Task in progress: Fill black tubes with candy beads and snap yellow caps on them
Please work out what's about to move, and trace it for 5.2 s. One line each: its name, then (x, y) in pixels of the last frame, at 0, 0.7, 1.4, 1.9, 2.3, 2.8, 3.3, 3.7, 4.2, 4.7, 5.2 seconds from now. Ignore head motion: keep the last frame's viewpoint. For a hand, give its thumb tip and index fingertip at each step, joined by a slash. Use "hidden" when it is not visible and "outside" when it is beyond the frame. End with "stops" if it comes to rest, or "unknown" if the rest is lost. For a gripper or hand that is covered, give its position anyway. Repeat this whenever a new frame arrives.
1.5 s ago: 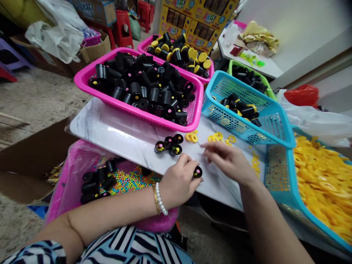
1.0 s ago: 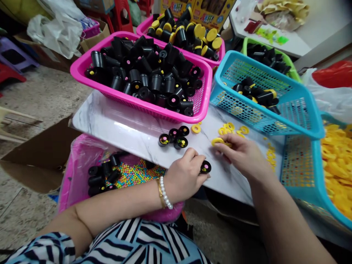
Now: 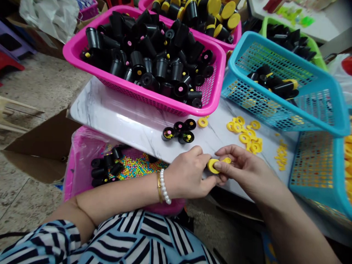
black tube: (186, 137) (186, 137) (186, 137) (186, 137) (186, 137) (194, 142) (207, 154) (206, 156) (202, 156) (207, 157) (207, 157)
yellow cap: (203, 122) (203, 122) (203, 122) (203, 122) (203, 124) (216, 142) (214, 163) (207, 156) (205, 156) (206, 160) (205, 159)
left hand: (221, 178)/(212, 169) (215, 161)/(214, 164) (216, 173)/(213, 166) (213, 173)/(213, 154) (209, 172)/(204, 171) (192, 149)/(193, 150) (209, 160)/(210, 147) (211, 162)/(207, 158) (216, 165)/(207, 162) (215, 169)/(205, 156) (212, 167)/(204, 155)

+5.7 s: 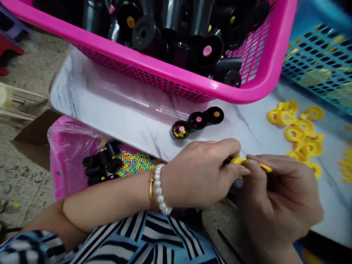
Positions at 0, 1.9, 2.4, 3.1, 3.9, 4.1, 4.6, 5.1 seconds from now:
black tube: (229, 161) outside hidden hidden hidden hidden hidden hidden
black tube: (213, 116) (213, 116) (217, 119) (234, 161) (230, 161) (231, 161) (225, 167) (233, 170)
yellow cap: hidden hidden hidden (321, 132) (237, 164) (239, 163) (237, 164) (239, 167)
left hand: (246, 164)/(237, 168) (236, 175)/(223, 160) (230, 172)/(224, 170) (232, 168)/(231, 155) (233, 169)/(225, 160) (235, 170)/(226, 159) (247, 175)/(226, 168) (250, 181)/(240, 157)

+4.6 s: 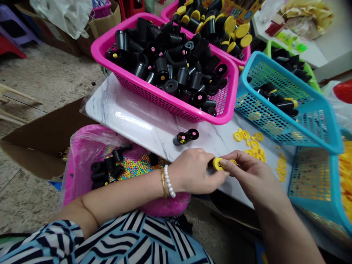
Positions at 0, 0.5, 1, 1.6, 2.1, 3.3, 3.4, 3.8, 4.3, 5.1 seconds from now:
black tube: (193, 135) (193, 135) (193, 135) (193, 135) (193, 135) (216, 160) (215, 161) (215, 161) (217, 180) (166, 188)
yellow cap: hidden hidden hidden hidden hidden (232, 178) (231, 180) (223, 175) (235, 170) (240, 173)
left hand: (225, 171)/(213, 168) (227, 175)/(221, 161) (222, 174)/(216, 165) (216, 170)/(210, 162) (215, 173)/(208, 166) (216, 166)/(218, 156) (215, 167)/(218, 154) (214, 167)/(214, 161) (218, 185)/(219, 174) (164, 196)/(173, 187)
right hand: (219, 162)/(220, 163) (230, 160)/(226, 163) (218, 160)/(222, 163) (215, 160)/(217, 160) unknown

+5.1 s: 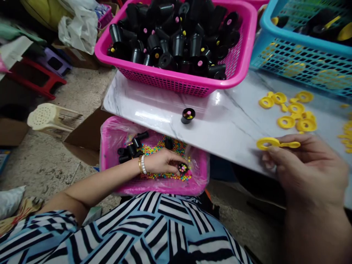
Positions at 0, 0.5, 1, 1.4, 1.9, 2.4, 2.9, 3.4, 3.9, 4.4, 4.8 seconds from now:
black tube: (182, 168) (202, 168) (228, 138) (227, 139) (228, 143) (227, 140) (231, 144) (232, 140) (228, 149) (232, 148) outside
yellow cap: (268, 144) (254, 143) (247, 138) (234, 137) (234, 143) (233, 140) (237, 143) (239, 140) (234, 150) (239, 148) outside
left hand: (181, 175)/(189, 167) (207, 177)/(212, 170) (229, 145)/(229, 134) (231, 145)/(227, 140) (235, 136)/(229, 142) (241, 149)/(238, 139) (244, 149)/(236, 145) (242, 150)/(230, 144) (234, 153)/(228, 147) (232, 155)/(225, 144) (198, 131)/(187, 114)
right hand: (263, 148)/(276, 139) (253, 143)/(261, 140) (251, 138)/(249, 136) (235, 134)/(242, 136) (233, 136)/(242, 139) (254, 132)/(249, 141) (231, 139)/(234, 140) (233, 143)/(234, 133) (228, 144)/(228, 145) (224, 152)/(225, 144) outside

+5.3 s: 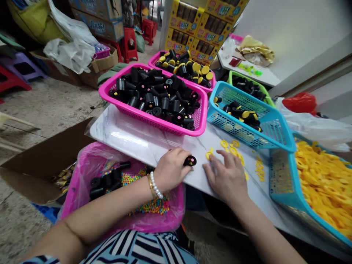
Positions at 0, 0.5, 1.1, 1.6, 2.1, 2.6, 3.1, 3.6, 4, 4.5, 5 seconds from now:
black tube: (190, 161) (192, 165) (193, 168) (193, 168) (192, 168) (194, 170) (255, 116) hidden hidden hidden hidden
black tube: (150, 170) (150, 170) (150, 170) (150, 170) (150, 170) (150, 170) (151, 171) (152, 171) (154, 178) (157, 186) (160, 197)
yellow cap: (210, 155) (216, 180) (194, 167) (193, 165) (193, 166) (195, 168) (265, 115) hidden hidden hidden hidden
yellow cap: hidden (225, 144) (225, 144) (225, 144) (225, 144) (225, 144) (225, 144) (216, 149) (204, 160) (205, 159) (200, 165)
left hand: (192, 167)/(191, 156) (195, 171)/(193, 160) (199, 171)/(193, 165) (198, 172)/(193, 170) (200, 171)/(195, 162) (198, 172)/(196, 168) (176, 182)/(177, 177) (155, 181)/(155, 172) (151, 188)/(148, 182) (154, 189)/(151, 190) (157, 200)/(165, 194)
right hand: (207, 162)/(210, 155) (215, 180)/(207, 170) (196, 163)/(200, 164) (193, 160)/(198, 164) (198, 159)/(200, 161) (194, 162)/(199, 166) (254, 123)/(253, 121) (207, 157)/(211, 150) (197, 173)/(201, 158) (197, 172)/(203, 158) (194, 184)/(200, 164)

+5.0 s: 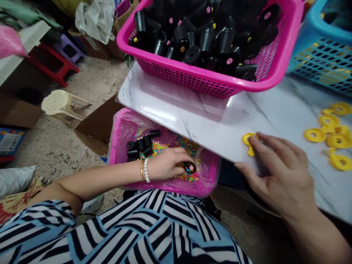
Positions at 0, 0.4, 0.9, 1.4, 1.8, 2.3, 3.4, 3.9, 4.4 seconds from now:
black tube: (188, 167) (232, 140) (232, 139) (228, 137) (227, 137) (235, 141) (236, 140) hidden hidden
yellow cap: (250, 139) (250, 160) (252, 152) (238, 138) (236, 138) (240, 142) (241, 140) hidden hidden
left hand: (185, 169)/(194, 165) (228, 146)/(233, 138) (229, 144)/(230, 136) (234, 144)/(233, 141) (243, 137)/(235, 136) (240, 148)/(242, 135) (240, 149)/(238, 137) (192, 164)/(194, 147) (152, 150)/(148, 138)
right hand: (235, 161)/(251, 136) (254, 163)/(245, 155) (251, 139)/(242, 133) (239, 130)/(234, 130) (240, 131)/(234, 129) (243, 133)/(231, 135) (233, 138)/(230, 138) unknown

